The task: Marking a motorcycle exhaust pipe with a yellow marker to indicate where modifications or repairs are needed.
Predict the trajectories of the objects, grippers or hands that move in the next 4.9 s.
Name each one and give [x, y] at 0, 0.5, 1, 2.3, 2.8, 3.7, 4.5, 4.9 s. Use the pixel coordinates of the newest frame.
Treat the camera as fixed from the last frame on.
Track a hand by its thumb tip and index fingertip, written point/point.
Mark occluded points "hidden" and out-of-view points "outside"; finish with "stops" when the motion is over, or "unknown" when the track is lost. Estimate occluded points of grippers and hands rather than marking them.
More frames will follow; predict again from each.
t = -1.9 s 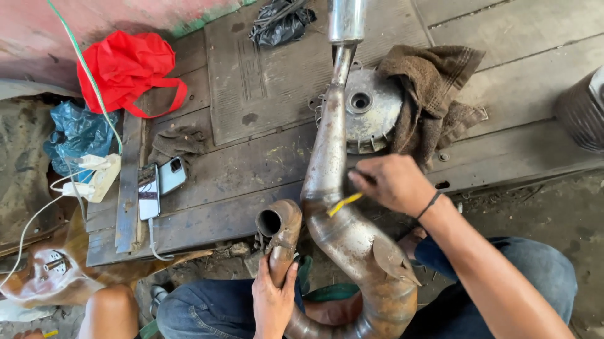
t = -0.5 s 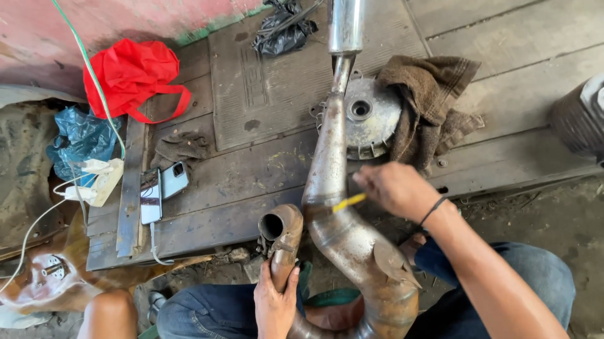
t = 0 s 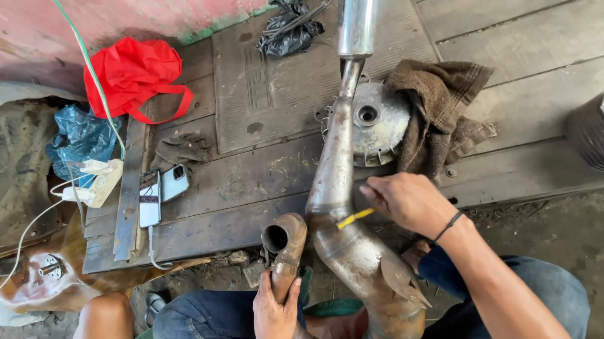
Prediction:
yellow marker: [369, 211] [367, 213] [363, 205] [370, 215] [364, 229] [383, 204] [365, 230] [367, 223]
left hand: [298, 279]/[274, 271] [299, 280]/[274, 271] [299, 280]/[275, 272] [298, 280]/[274, 270] [301, 281]/[278, 271] [298, 279]/[274, 265] [322, 268]/[282, 284] [300, 251]/[278, 237]
right hand: [364, 192]/[384, 203] [362, 195]/[383, 203] [359, 187]/[375, 198] [369, 196]/[377, 210] [360, 217]/[373, 219] [370, 191]/[396, 198] [366, 228]/[368, 225] [371, 220]/[385, 227]

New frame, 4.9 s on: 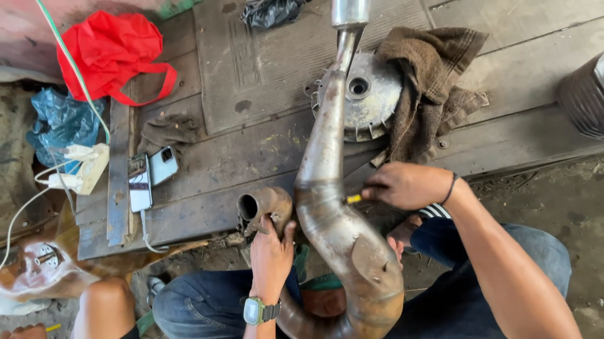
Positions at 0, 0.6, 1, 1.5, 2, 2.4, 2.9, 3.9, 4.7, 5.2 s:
yellow marker: [359, 198] [346, 199] [345, 211] [359, 186] [363, 180] [355, 190] [351, 194] [348, 191] [331, 195] [327, 200]
left hand: [293, 227]/[271, 215] [290, 220]/[260, 214] [290, 219]/[266, 213] [291, 222]/[267, 215] [294, 221]/[266, 211] [293, 220]/[268, 207] [294, 218]/[268, 208] [295, 220]/[273, 210] [296, 220]/[285, 232] [296, 219]/[270, 206]
right hand: [362, 194]/[377, 201] [352, 200]/[355, 210] [348, 208]/[347, 203] [343, 204]/[357, 198] [351, 195]/[349, 185] [340, 212]/[343, 201] [331, 219]/[338, 209] [331, 214]/[343, 206] [312, 222]/[319, 200] [308, 228]/[324, 212]

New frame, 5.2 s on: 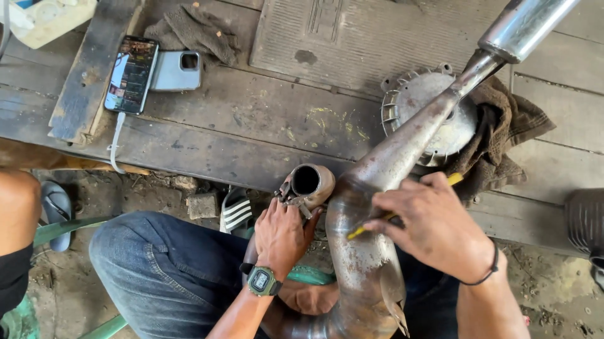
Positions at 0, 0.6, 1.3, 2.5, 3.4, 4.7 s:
yellow marker: [394, 213] [421, 180] [392, 205] [392, 169] [390, 168] [416, 188]
left hand: [322, 209]/[295, 182] [320, 210]/[300, 206] [322, 210]/[299, 194] [321, 211]/[301, 188] [323, 210]/[301, 186] [323, 210]/[301, 195]
right hand: [365, 233]/[377, 221] [386, 193]/[393, 187] [365, 218]/[361, 202] [374, 191]/[377, 170] [369, 190]/[380, 186] [387, 203]/[391, 183]

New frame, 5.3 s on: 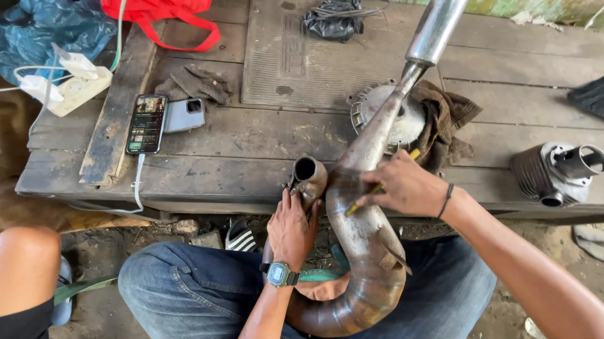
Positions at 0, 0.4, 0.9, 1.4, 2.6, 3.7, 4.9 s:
yellow marker: [378, 187] [394, 165] [403, 163] [401, 171] [410, 170] [384, 177] [368, 170]
right hand: [357, 203]/[362, 194] [374, 179]/[377, 174] [380, 175]/[386, 174] [379, 180]/[388, 182] [386, 176]/[400, 177] [357, 193]/[361, 182] [345, 185]/[352, 177]

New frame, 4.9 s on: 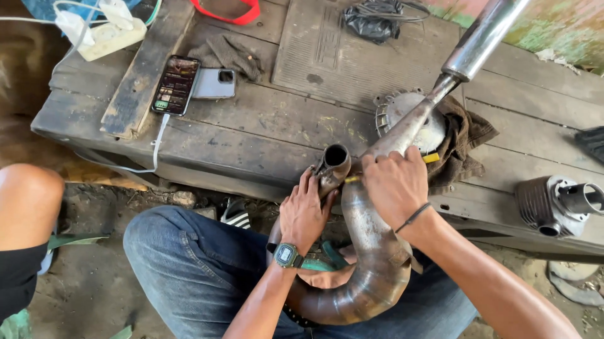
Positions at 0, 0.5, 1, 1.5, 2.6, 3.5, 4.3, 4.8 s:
metal motorcycle exhaust pipe: [359, 186] [359, 187] [357, 186] [365, 186] [368, 183] stops
yellow marker: [390, 169] [389, 162] [385, 164] [398, 155] [405, 189] [415, 196] [415, 198] [420, 194]
right hand: [365, 181]/[372, 174] [368, 171]/[373, 170] [363, 178]/[373, 174] [369, 165]/[382, 160] [380, 196]/[392, 190] [389, 196]/[403, 198] stops

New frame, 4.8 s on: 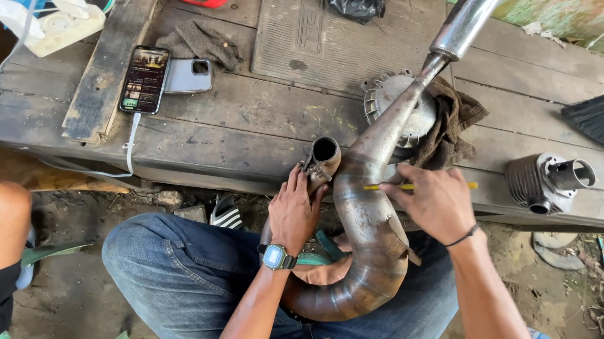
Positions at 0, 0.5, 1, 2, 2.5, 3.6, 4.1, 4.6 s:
yellow marker: [412, 186] [408, 189] [385, 196] [417, 189] [413, 185] [401, 189] [405, 189] [404, 182]
right hand: [382, 189]/[394, 191] [377, 193]/[390, 195] [359, 199]/[372, 200] [390, 191]/[402, 195] [382, 189]/[395, 190] [371, 193]/[390, 196] [370, 196]/[385, 195] [378, 186]/[389, 186]

